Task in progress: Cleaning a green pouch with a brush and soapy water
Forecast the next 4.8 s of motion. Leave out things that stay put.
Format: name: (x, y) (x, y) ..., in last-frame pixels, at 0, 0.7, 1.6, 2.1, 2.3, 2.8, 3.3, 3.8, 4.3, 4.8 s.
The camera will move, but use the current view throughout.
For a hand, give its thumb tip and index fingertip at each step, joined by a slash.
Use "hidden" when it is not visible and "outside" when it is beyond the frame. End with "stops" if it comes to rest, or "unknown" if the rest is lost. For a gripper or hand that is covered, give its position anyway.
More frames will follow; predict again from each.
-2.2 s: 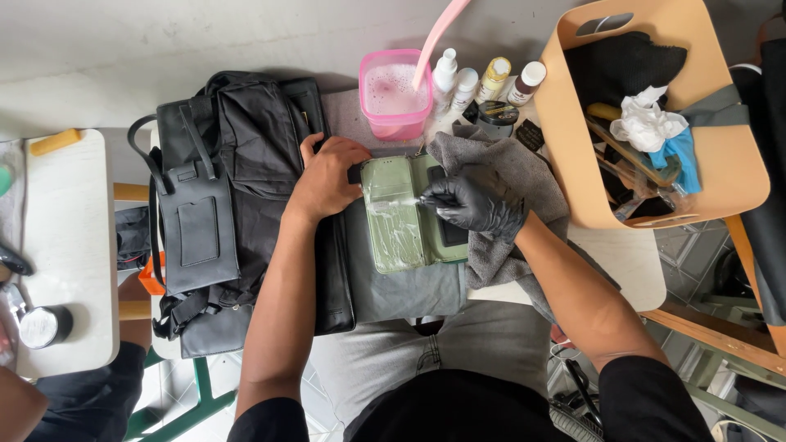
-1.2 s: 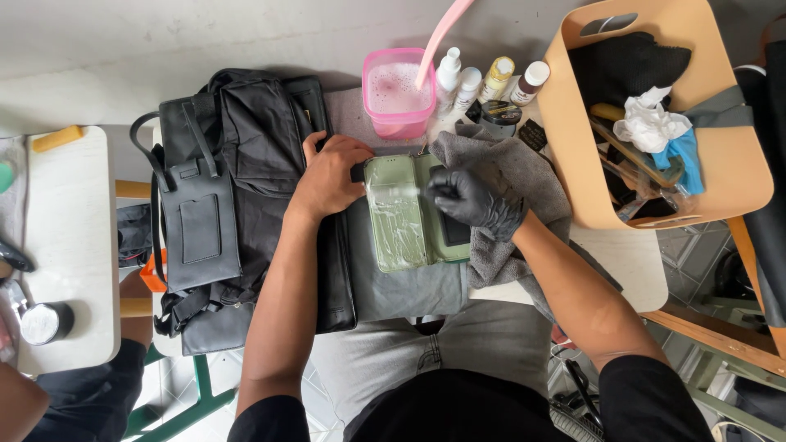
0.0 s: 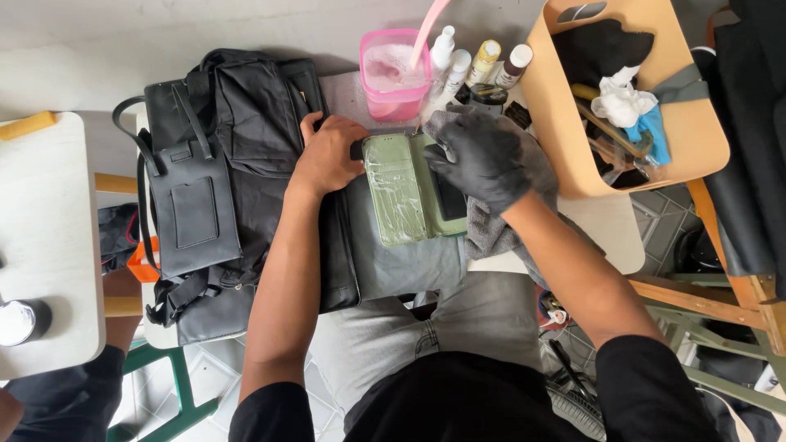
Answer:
green wallet pouch: (416, 188) (416, 188) (409, 191) (422, 212) (423, 209) (420, 199) (414, 188) stops
gray towel: (510, 190) (513, 187) (503, 170) (503, 175) (505, 174) (507, 176) (508, 177) (509, 179) (506, 175) (502, 172)
left hand: (359, 166)/(368, 141) (357, 166)/(367, 140) (356, 172)/(367, 146) (365, 169)/(368, 159) (372, 159)/(365, 164) (367, 152)/(364, 161) (365, 138)/(365, 146) stops
right hand: (429, 156)/(443, 142) (428, 149)/(429, 115) (397, 159)/(391, 143) (412, 192)/(406, 191) (409, 163)/(399, 163) (413, 147)/(412, 145) (409, 150)/(401, 134) (418, 147)/(409, 146) (407, 186)/(397, 190) (393, 197)/(385, 195)

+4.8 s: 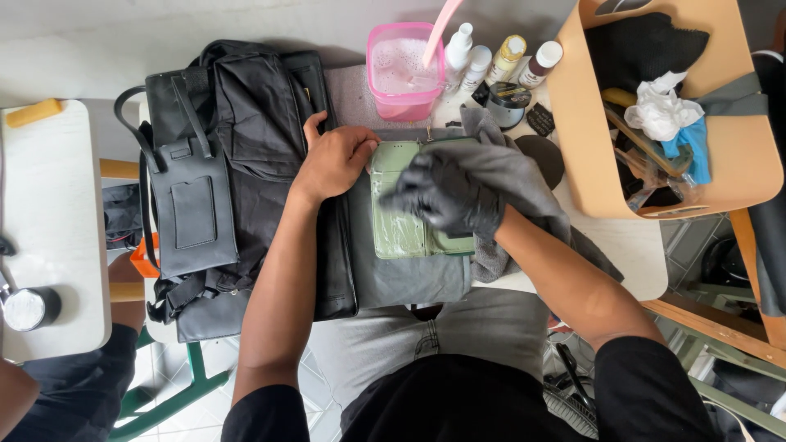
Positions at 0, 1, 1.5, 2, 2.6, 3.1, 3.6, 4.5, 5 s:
green wallet pouch: (422, 199) (413, 177) (415, 219) (416, 199) (413, 203) (410, 205) (407, 198) (406, 201) (415, 208)
gray towel: (516, 192) (496, 199) (501, 193) (495, 201) (509, 206) (501, 206) (494, 199) (490, 206) (515, 204)
left hand: (372, 141)/(376, 151) (375, 137)/(380, 144) (374, 143)/(384, 144) (376, 155)/(383, 133) (386, 165)/(384, 140) stops
right hand: (396, 210)/(387, 209) (373, 235)/(361, 229) (380, 187)/(364, 173) (375, 234)/(362, 227) (391, 244)/(377, 207) (468, 264)/(452, 251) (413, 258)/(397, 248) (415, 273)/(391, 261) (418, 206)/(402, 186)

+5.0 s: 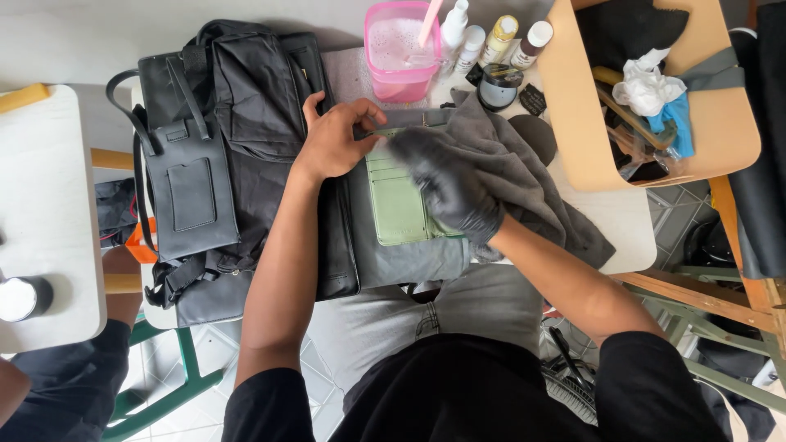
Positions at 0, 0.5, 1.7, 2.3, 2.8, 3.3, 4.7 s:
green wallet pouch: (413, 188) (427, 183) (372, 147) (380, 187) (384, 189) (387, 186) (392, 188)
clear toothbrush: hidden hidden (439, 68) (444, 54) (443, 68) (458, 109) (443, 146)
gray towel: (510, 182) (519, 199) (502, 196) stops
left hand: (382, 144)/(383, 125) (386, 143)/(383, 118) (327, 99)/(373, 52) (403, 127)/(416, 119) (407, 181)/(415, 132) (410, 178)/(416, 137) (411, 186)/(404, 140)
right hand: (416, 184)/(400, 165) (482, 165)/(488, 126) (464, 82)/(446, 77) (480, 84)/(469, 81) (468, 86)/(459, 84) (489, 112)/(486, 117) (458, 142)/(465, 146)

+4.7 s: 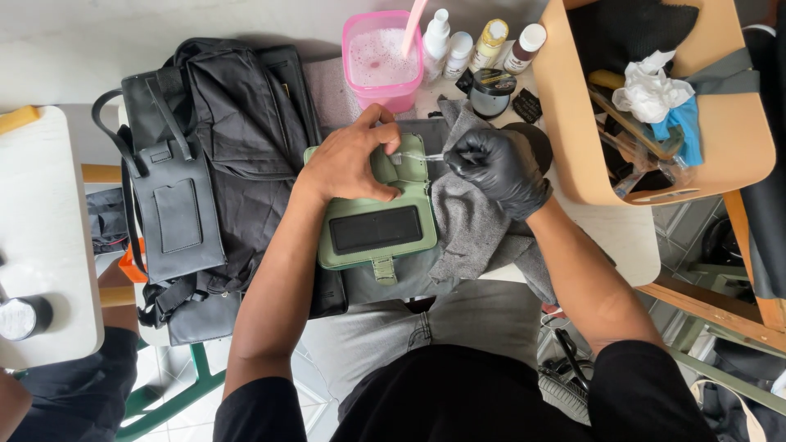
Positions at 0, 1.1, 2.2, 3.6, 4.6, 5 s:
green wallet pouch: (376, 204) (376, 203) (398, 212) (398, 208) stops
clear toothbrush: (430, 157) (427, 165) (439, 177) (464, 159) (462, 179) (474, 171)
left hand: (396, 201)/(387, 155) (397, 197)/(404, 121) (416, 206)/(420, 149) (407, 194)/(415, 143) stops
right hand: (446, 153)/(453, 158) (424, 166)/(427, 164) (432, 174)/(435, 166) (466, 171)/(467, 161) (476, 181)/(480, 175) (490, 175)/(496, 172)

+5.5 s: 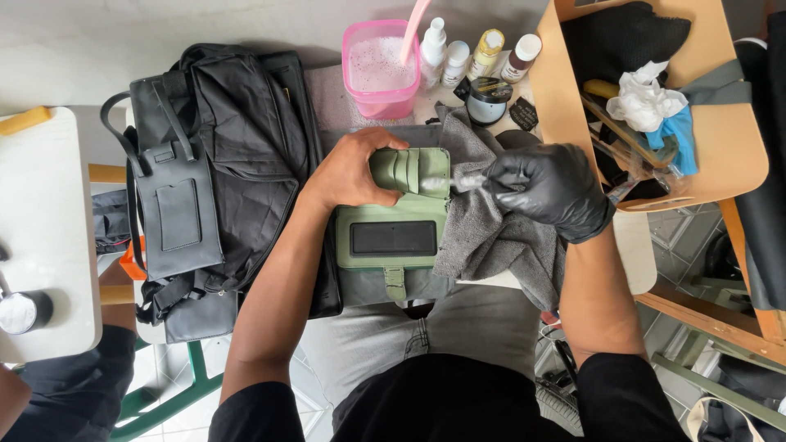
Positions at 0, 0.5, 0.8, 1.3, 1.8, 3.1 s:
clear toothbrush: (463, 183) (471, 168) (474, 185) (479, 178) (463, 191) (437, 184)
right hand: (488, 182)/(498, 185) (496, 174)/(504, 178) (501, 189)/(510, 188) (505, 188)/(507, 184) (492, 196)/(495, 191) (420, 183)/(425, 177)

